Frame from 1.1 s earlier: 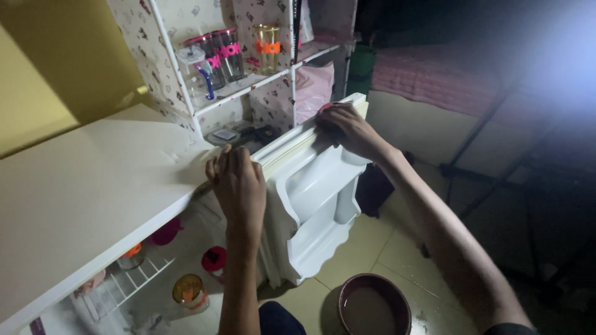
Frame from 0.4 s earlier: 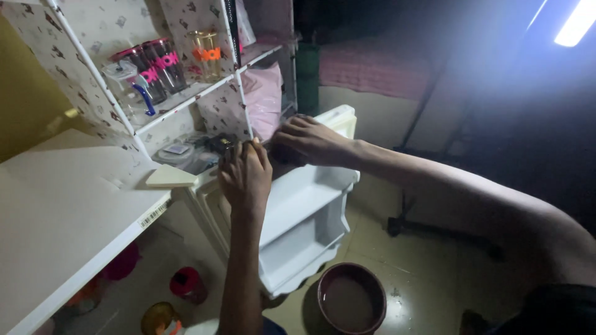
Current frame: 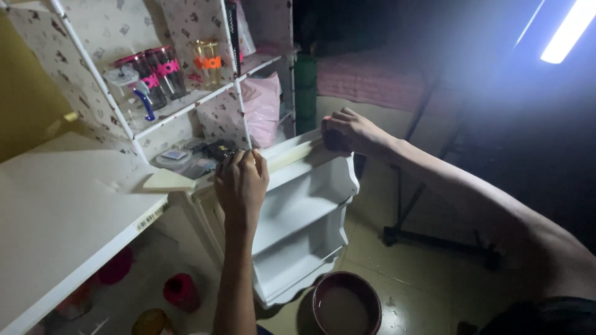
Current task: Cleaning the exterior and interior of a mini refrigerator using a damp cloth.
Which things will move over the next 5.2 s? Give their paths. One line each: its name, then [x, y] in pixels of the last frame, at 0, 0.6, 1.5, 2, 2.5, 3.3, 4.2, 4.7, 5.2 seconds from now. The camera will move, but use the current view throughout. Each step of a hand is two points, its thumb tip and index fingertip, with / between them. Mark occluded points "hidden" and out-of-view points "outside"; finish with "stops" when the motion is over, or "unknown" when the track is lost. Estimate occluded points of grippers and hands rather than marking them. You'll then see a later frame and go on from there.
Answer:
dark red cleaning cloth: [334, 139] [281, 165] [365, 175] [358, 172] [357, 172] [320, 165] [364, 229] [378, 244] [323, 239]
white mini refrigerator door: [287, 216] [292, 217] [300, 216] [298, 217] [299, 209] [299, 217] [302, 214] [301, 213] [292, 205]
right hand: [334, 144]/[322, 125] [286, 164]/[278, 148] [363, 168]/[356, 158] [356, 159]/[354, 156] [355, 158]/[350, 161] [330, 174]/[314, 161] [367, 229]/[362, 226] [367, 239]/[369, 236] [319, 248]/[316, 236]

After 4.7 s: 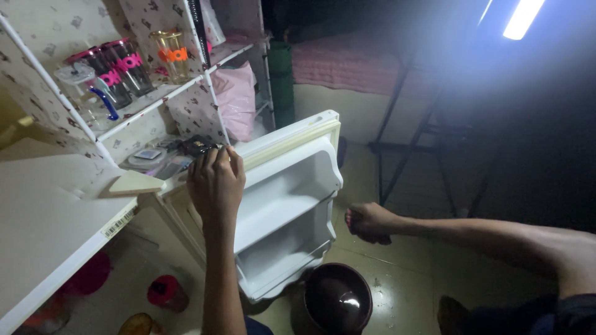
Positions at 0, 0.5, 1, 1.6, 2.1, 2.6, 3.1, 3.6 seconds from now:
dark red cleaning cloth: [359, 228] [306, 227] [267, 284] [339, 221] [265, 269] [313, 217] [265, 270] [321, 273]
white mini refrigerator door: [275, 205] [265, 197] [262, 190] [262, 189] [262, 185] [257, 185] [258, 186] [248, 199]
left hand: [229, 147]/[226, 159] [224, 144]/[221, 155] [224, 143]/[221, 157] [222, 143]/[218, 155] [223, 143]/[217, 152] [223, 143]/[218, 154] [222, 145]/[216, 156] [219, 154]/[215, 147]
right hand: [348, 225]/[350, 221] [303, 236]/[299, 225] [254, 273]/[250, 274] [345, 220]/[334, 217] [270, 267]/[268, 267] [317, 215]/[313, 214] [265, 275]/[264, 270] [320, 281]/[312, 265]

